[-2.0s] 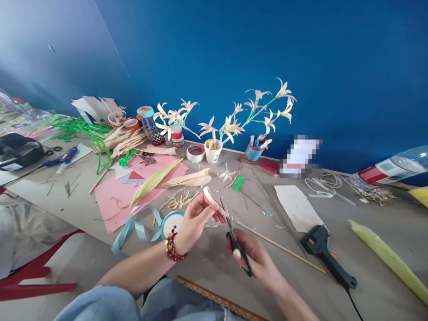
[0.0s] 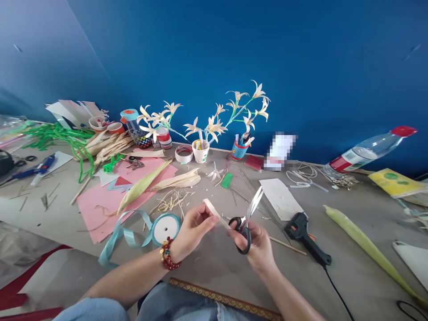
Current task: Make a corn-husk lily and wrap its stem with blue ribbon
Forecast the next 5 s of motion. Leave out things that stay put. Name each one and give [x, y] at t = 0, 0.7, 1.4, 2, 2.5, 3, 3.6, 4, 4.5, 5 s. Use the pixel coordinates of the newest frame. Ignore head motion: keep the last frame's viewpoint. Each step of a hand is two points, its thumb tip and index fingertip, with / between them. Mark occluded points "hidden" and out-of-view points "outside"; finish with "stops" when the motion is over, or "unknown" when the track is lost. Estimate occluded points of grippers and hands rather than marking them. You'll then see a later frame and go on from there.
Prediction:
black-handled scissors: [246, 222] [249, 218] [224, 233] [223, 231] [224, 231] [226, 233] [234, 231] [243, 229] [263, 229] [236, 235]
narrow corn-husk strip: [215, 213] [226, 224] [218, 209] [217, 209] [218, 209] [215, 219] [212, 223] [224, 238] [237, 212] [224, 195]
left hand: [218, 217]/[214, 223] [222, 228]/[226, 231] [216, 211]/[214, 218] [215, 211]/[213, 218] [214, 211]/[213, 218] [216, 213]/[210, 217] [215, 214]/[207, 216] [229, 241]/[228, 242] [241, 233]/[241, 236] [226, 211]/[224, 219]
right hand: [227, 230]/[230, 232] [234, 226]/[235, 227] [221, 241]/[221, 248] [219, 239]/[224, 249] [219, 239]/[224, 250] [223, 245]/[228, 250] [227, 238]/[238, 246] [229, 245]/[233, 244] [244, 232]/[244, 232] [232, 243]/[232, 249]

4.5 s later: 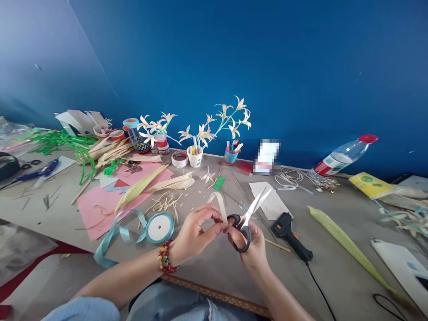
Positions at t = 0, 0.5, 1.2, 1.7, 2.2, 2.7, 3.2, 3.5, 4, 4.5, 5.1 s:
black-handled scissors: [245, 222] [220, 227] [217, 226] [217, 227] [218, 227] [218, 225] [218, 225] [218, 228] [220, 232] [223, 231] [224, 230]
narrow corn-husk strip: [221, 207] [210, 191] [209, 195] [208, 193] [208, 191] [209, 187] [209, 188] [217, 189] [214, 196] [218, 205] [218, 212]
left hand: [223, 223]/[223, 227] [212, 205]/[210, 213] [207, 207]/[206, 213] [209, 208]/[206, 213] [209, 206]/[205, 213] [207, 205]/[203, 212] [201, 197]/[199, 204] [201, 201]/[195, 207] [201, 200]/[196, 204] [201, 205]/[195, 207] [203, 207]/[194, 208]
right hand: [227, 224]/[229, 226] [215, 232]/[218, 241] [212, 231]/[216, 242] [212, 230]/[217, 242] [212, 230]/[219, 243] [212, 229]/[222, 242] [214, 230]/[217, 241] [213, 234]/[216, 243] [215, 240]/[221, 247] [219, 239]/[223, 247] [218, 237]/[231, 249]

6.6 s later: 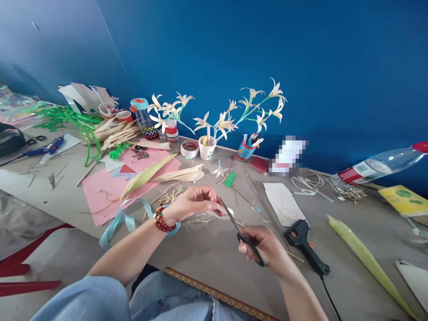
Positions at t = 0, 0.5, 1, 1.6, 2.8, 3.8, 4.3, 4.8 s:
black-handled scissors: [241, 234] [254, 224] [254, 225] [231, 232] [231, 232] [231, 232] [231, 232] [252, 223]
narrow corn-husk strip: [229, 212] [230, 228] [228, 238] [211, 237] [209, 236] [210, 237] [211, 237] [228, 237]
left hand: [218, 205]/[213, 205] [234, 223]/[227, 224] [236, 220]/[233, 222] [223, 204]/[219, 210] [222, 203]/[217, 207] [222, 203]/[217, 208] [222, 203]/[217, 208] [230, 231]/[228, 234]
right hand: [236, 243]/[250, 251] [236, 229]/[238, 231] [236, 228]/[238, 232] [227, 240]/[228, 246] [224, 240]/[230, 247] [226, 241]/[237, 250] [226, 240]/[238, 250] [235, 229]/[235, 230]

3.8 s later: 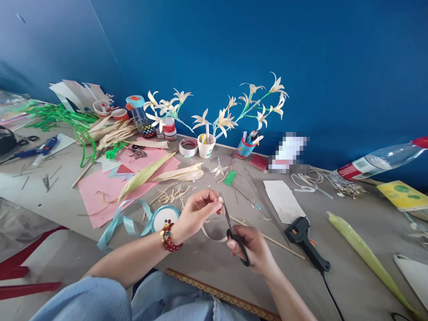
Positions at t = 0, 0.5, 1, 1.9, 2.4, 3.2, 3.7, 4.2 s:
black-handled scissors: [232, 232] [233, 232] [254, 223] [246, 226] [257, 224] [234, 232] stops
narrow corn-husk strip: [211, 238] [212, 238] [230, 237] [230, 238] [228, 238] [212, 238] stops
left hand: [223, 202]/[218, 208] [223, 202]/[218, 208] [231, 231]/[229, 234] [228, 240]/[229, 241] [238, 221]/[233, 224] [225, 206]/[221, 211] stops
right hand: [228, 242]/[239, 250] [227, 241]/[240, 250] [236, 229]/[236, 229] [231, 235]/[238, 237] [239, 228]/[241, 231] [228, 241]/[233, 245] [229, 244]/[237, 249] [230, 241]/[241, 248]

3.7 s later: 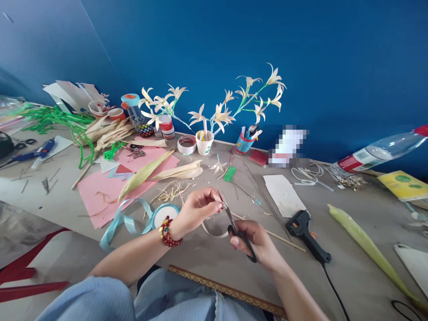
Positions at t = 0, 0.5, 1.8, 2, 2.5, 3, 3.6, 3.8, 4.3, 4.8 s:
black-handled scissors: [235, 228] [236, 227] [237, 227] [237, 226] [243, 210] [238, 205] [222, 194] [223, 194] [229, 194] [229, 194]
narrow corn-husk strip: [213, 235] [214, 235] [216, 236] [216, 237] [218, 241] [217, 242] [221, 242] [222, 241] [225, 236] [230, 234]
left hand: [225, 203]/[221, 206] [226, 202]/[222, 207] [224, 201]/[220, 205] [224, 201]/[221, 205] [223, 196]/[226, 207] [226, 204]/[224, 209] [226, 206]/[224, 211] [229, 209]/[225, 214] [234, 213]/[228, 215] [237, 218]/[234, 217]
right hand: [229, 239]/[238, 244] [230, 237]/[242, 243] [229, 237]/[249, 240] [230, 233]/[248, 240] [239, 213]/[248, 221] [237, 212]/[244, 213] [229, 202]/[229, 198] [229, 208]/[232, 202] [233, 216]/[235, 218] [237, 208]/[240, 216]

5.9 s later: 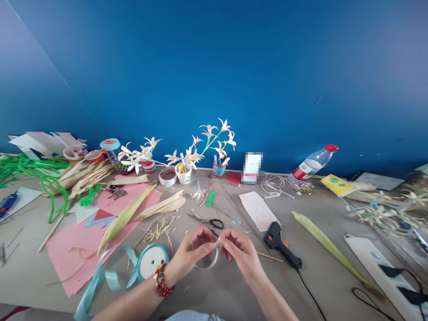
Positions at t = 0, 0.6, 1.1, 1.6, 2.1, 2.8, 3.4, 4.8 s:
thin wooden stick: [263, 254] [263, 254] [263, 254] [263, 254] [263, 254] [239, 246] [254, 251] [213, 241]
left hand: [214, 242]/[213, 245] [215, 244]/[213, 251] [214, 246]/[211, 250] [214, 243]/[211, 247] [211, 243]/[209, 247] [207, 229]/[206, 235] [207, 229]/[206, 235] [209, 246]/[209, 252]
right hand: [220, 236]/[221, 245] [217, 240]/[220, 249] [218, 238]/[223, 246] [219, 236]/[222, 245] [221, 233]/[223, 245] [243, 244]/[241, 245] [260, 251]/[259, 255] [214, 242]/[220, 262]

